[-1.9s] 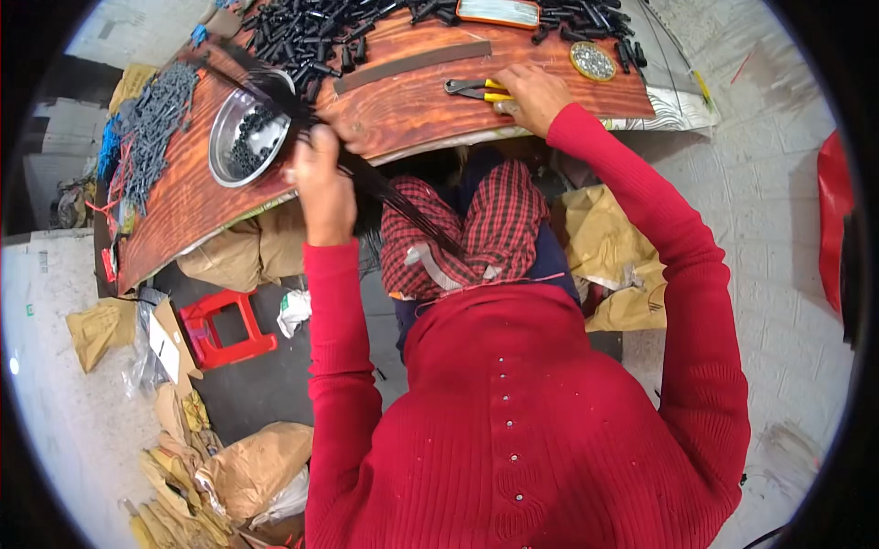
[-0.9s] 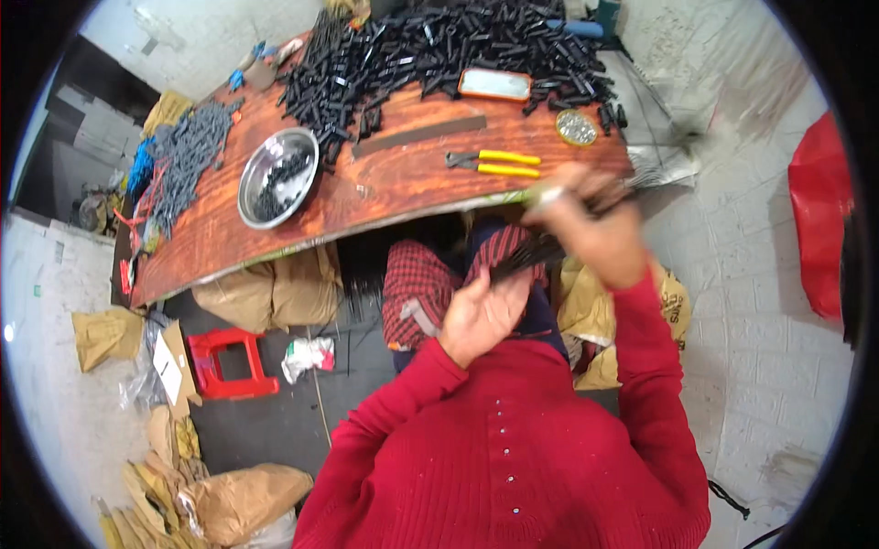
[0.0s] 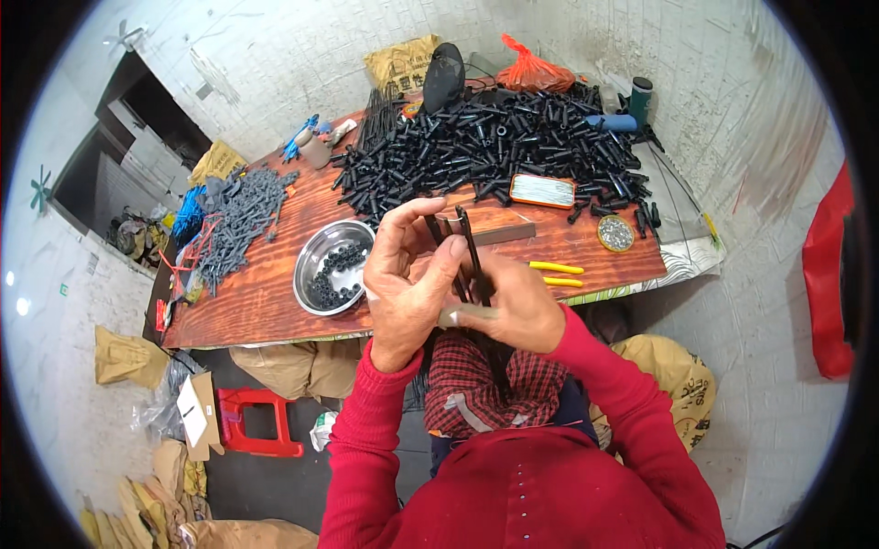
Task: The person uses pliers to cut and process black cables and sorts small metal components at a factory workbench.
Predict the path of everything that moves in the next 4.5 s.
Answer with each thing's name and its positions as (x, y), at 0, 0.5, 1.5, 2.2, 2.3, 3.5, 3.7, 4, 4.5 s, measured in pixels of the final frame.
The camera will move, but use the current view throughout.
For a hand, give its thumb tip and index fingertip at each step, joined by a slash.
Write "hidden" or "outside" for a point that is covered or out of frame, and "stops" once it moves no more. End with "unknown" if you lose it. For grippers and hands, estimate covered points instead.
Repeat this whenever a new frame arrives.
left hand: (463, 246)/(434, 202) (468, 248)/(445, 194) (443, 242)/(423, 184) (449, 245)/(443, 201) (448, 247)/(443, 205) (425, 255)/(424, 240) (432, 256)/(428, 244) stops
right hand: (450, 310)/(462, 271) (482, 227)/(468, 223) (487, 230)/(461, 214) (489, 235)/(466, 209) (488, 234)/(465, 208) (451, 222)/(437, 222) (455, 219)/(439, 230) (468, 243)/(446, 240) (462, 239)/(445, 239)

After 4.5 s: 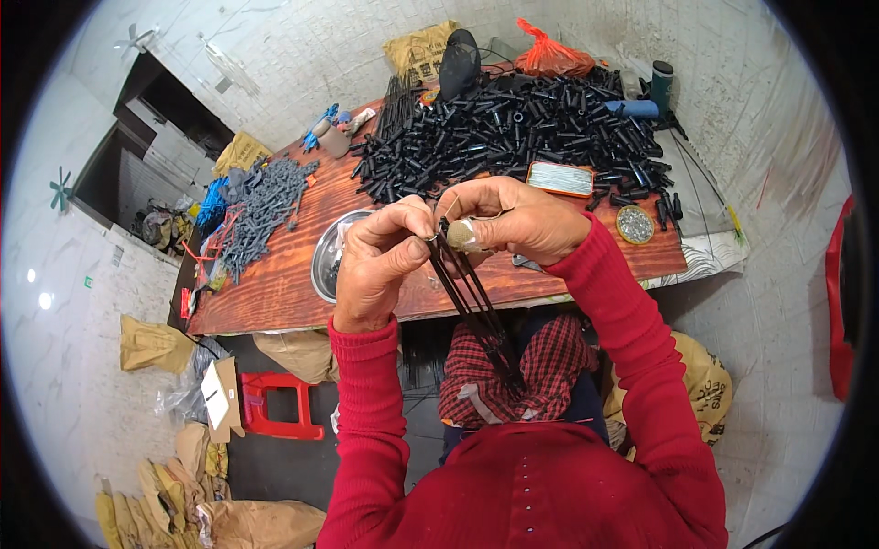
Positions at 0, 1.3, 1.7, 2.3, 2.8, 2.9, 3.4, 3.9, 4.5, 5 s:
bundle of black umbrella ribs: (472, 299) (465, 304) (461, 302) (471, 298) (468, 288) (466, 286) (469, 275) (463, 271) (459, 291) (463, 293)
left hand: (425, 249)/(423, 238) (439, 248)/(422, 230) (438, 243)/(421, 225) (440, 216)/(444, 201) (440, 204)/(443, 192) (438, 205)/(446, 190) (379, 264)/(378, 259) (383, 253)/(378, 252) (390, 199)/(404, 181) (393, 204)/(416, 188)
right hand: (454, 233)/(441, 232) (456, 270)/(444, 245) (454, 259)/(442, 239) (466, 234)/(458, 221) (464, 219)/(454, 208) (464, 220)/(455, 208) (477, 221)/(468, 215) (465, 222)/(458, 216) (444, 246)/(433, 231) (439, 248)/(434, 235)

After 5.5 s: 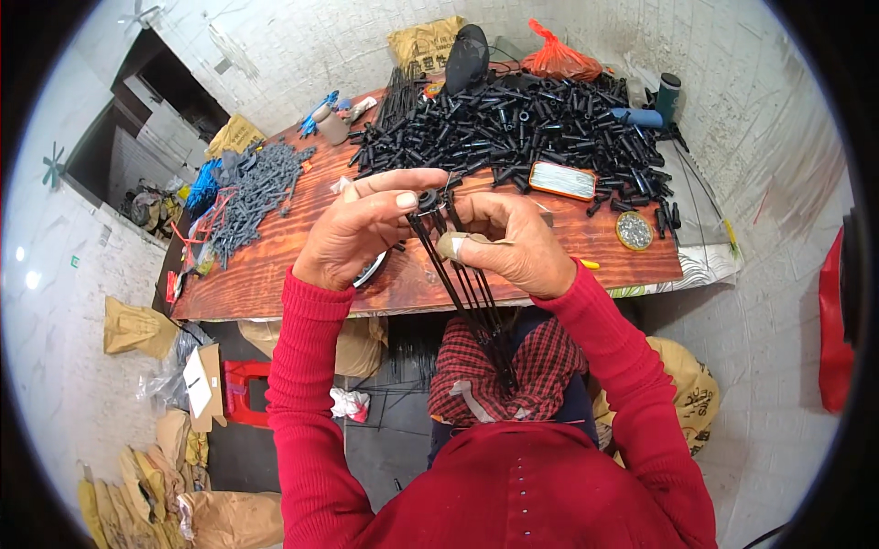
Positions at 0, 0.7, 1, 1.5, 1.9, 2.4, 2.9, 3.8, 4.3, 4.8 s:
round black plastic hub cap: (427, 200) (423, 207) (426, 209) (428, 212) (439, 209) (451, 210) (458, 219) (413, 195) (408, 190) (405, 198)
left hand: (400, 197)/(429, 175) (399, 200)/(432, 188) (402, 209)/(431, 194) (417, 234)/(424, 198) (433, 238)/(440, 193) (438, 229)/(450, 195) (447, 235)/(453, 207) (419, 213)/(413, 178) (416, 207)/(409, 173) (419, 217)/(415, 175)
right hand: (450, 247)/(438, 228) (445, 245)/(438, 235) (448, 243)/(442, 238) (450, 247)/(441, 240) (464, 242)/(449, 233) (476, 243)/(455, 228) (476, 257)/(454, 238) (431, 240)/(457, 235) (427, 238)/(446, 224) (416, 252)/(446, 237)

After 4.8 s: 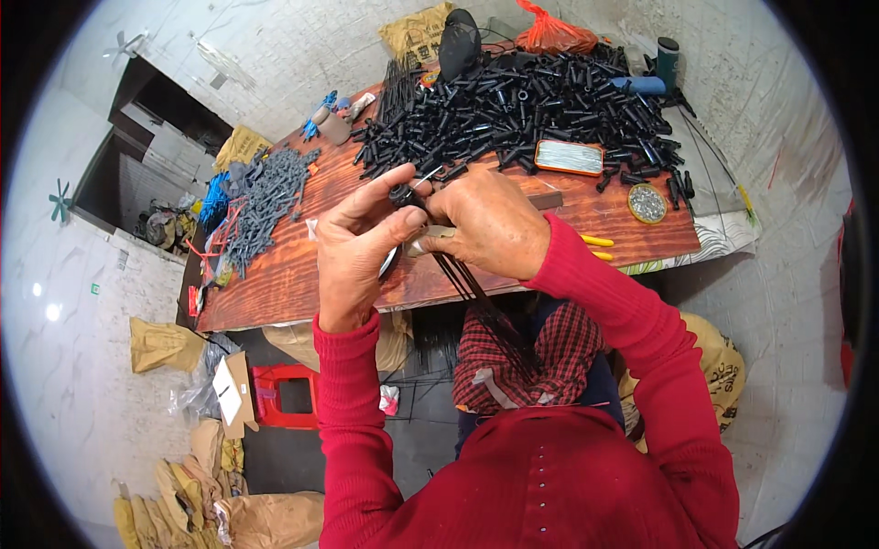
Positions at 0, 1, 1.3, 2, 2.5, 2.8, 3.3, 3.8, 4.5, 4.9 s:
bundle of black umbrella ribs: (463, 280) (480, 269) (498, 270) (473, 275) (471, 278) (475, 285) (475, 284) (472, 285) (477, 285) (478, 292)
yellow-handled pliers: (595, 247) (595, 247) (595, 247) (557, 242) (528, 159) (521, 153) (513, 152) (542, 200) (540, 187) (553, 216)
round black plastic hub cap: (401, 195) (434, 185) (459, 175) (420, 176) (427, 181) (435, 183) (436, 184) (441, 185) (444, 185) (453, 202)
left hand: (417, 212)/(409, 170) (454, 195)/(443, 155) (469, 184)/(465, 154) (412, 181)/(453, 165) (436, 183)/(455, 151) (451, 187)/(462, 153) (453, 185)/(461, 152) (448, 192)/(467, 163) (454, 192)/(469, 162) (455, 211)/(475, 166)
right hand: (420, 247)/(450, 228) (465, 190)/(477, 167) (481, 164)/(498, 157) (566, 255)/(570, 240) (565, 181)/(549, 162) (591, 170)/(546, 140) (567, 148)/(561, 133) (549, 240)/(558, 236) (577, 223)/(572, 176) (577, 173)/(574, 251)

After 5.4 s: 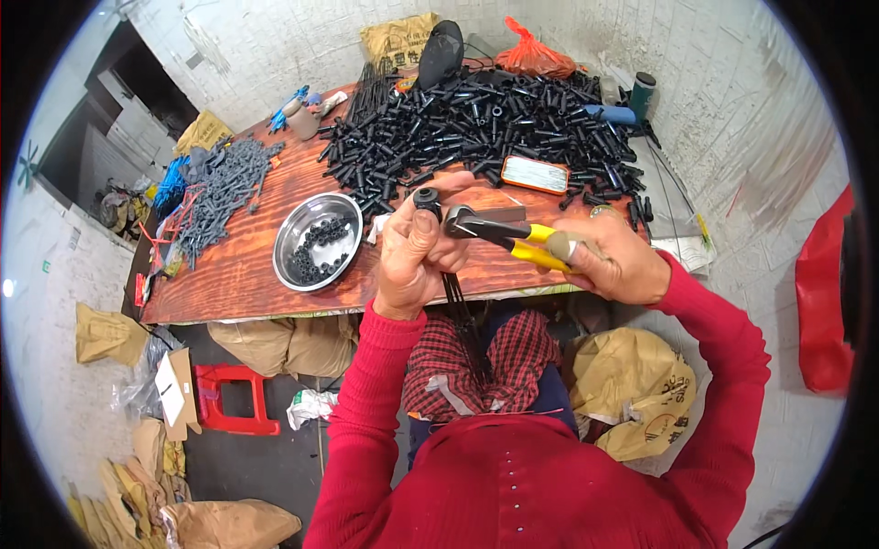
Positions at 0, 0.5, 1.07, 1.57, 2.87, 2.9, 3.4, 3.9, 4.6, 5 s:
bundle of black umbrella ribs: (453, 294) (452, 276) (465, 267) (464, 267) (501, 252) (503, 254) (486, 271) (475, 293) (477, 278) (487, 279)
yellow-handled pliers: (519, 239) (561, 305) (609, 216) (597, 215) (619, 170) (615, 162) (553, 173) (515, 238) (540, 192) (554, 132)
round black plastic hub cap: (426, 199) (410, 175) (407, 166) (404, 167) (477, 162) (481, 163) (481, 174) (457, 175) (459, 175) (474, 173)
left hand: (419, 216)/(466, 177) (412, 182)/(438, 155) (406, 169)/(426, 145) (403, 171)/(421, 147) (473, 167)/(495, 159) (488, 171)/(505, 163) (518, 190)/(523, 195) (498, 198)/(500, 201) (501, 193)/(502, 198) (486, 181)/(503, 157)
right hand: (562, 228)/(547, 273) (580, 310)/(568, 299) (619, 234)/(623, 226) (612, 231)/(618, 226) (617, 183)/(611, 191) (613, 179)/(606, 188) (543, 194)/(548, 169) (529, 214)/(533, 188) (537, 212)/(537, 186) (526, 172)/(516, 169)

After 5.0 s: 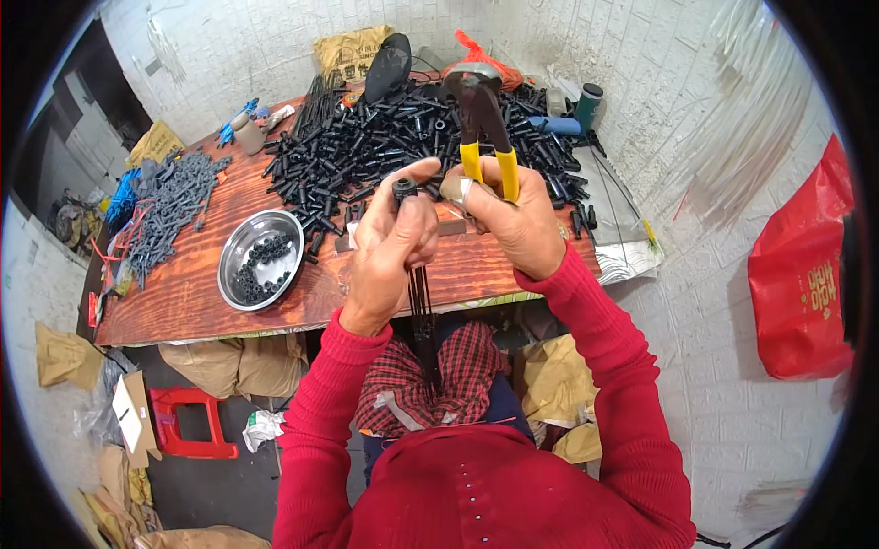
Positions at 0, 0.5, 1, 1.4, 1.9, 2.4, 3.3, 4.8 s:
bundle of black umbrella ribs: (420, 295) (419, 295) (421, 295) (421, 294) (422, 293) (419, 293) (407, 307) (399, 308)
yellow-handled pliers: (486, 144) (473, 144) (476, 146) (477, 146) (479, 147) (477, 145) (411, 262) (483, 205)
round black plastic hub cap: (404, 189) (409, 190) (412, 192) (412, 193) (413, 192) (406, 192) (385, 193) (384, 205)
left hand: (416, 197)/(435, 172) (409, 195)/(437, 169) (410, 199)/(438, 173) (415, 201)/(441, 170) (416, 201)/(435, 165) (406, 200)/(425, 165) (417, 206)/(418, 206) (404, 229)/(421, 210)
right hand: (457, 186)/(448, 183) (445, 184)/(427, 178) (447, 185)/(426, 175) (446, 186)/(432, 175) (443, 190)/(434, 174) (435, 188)/(425, 183) (455, 234)/(445, 206) (524, 212)/(505, 222)

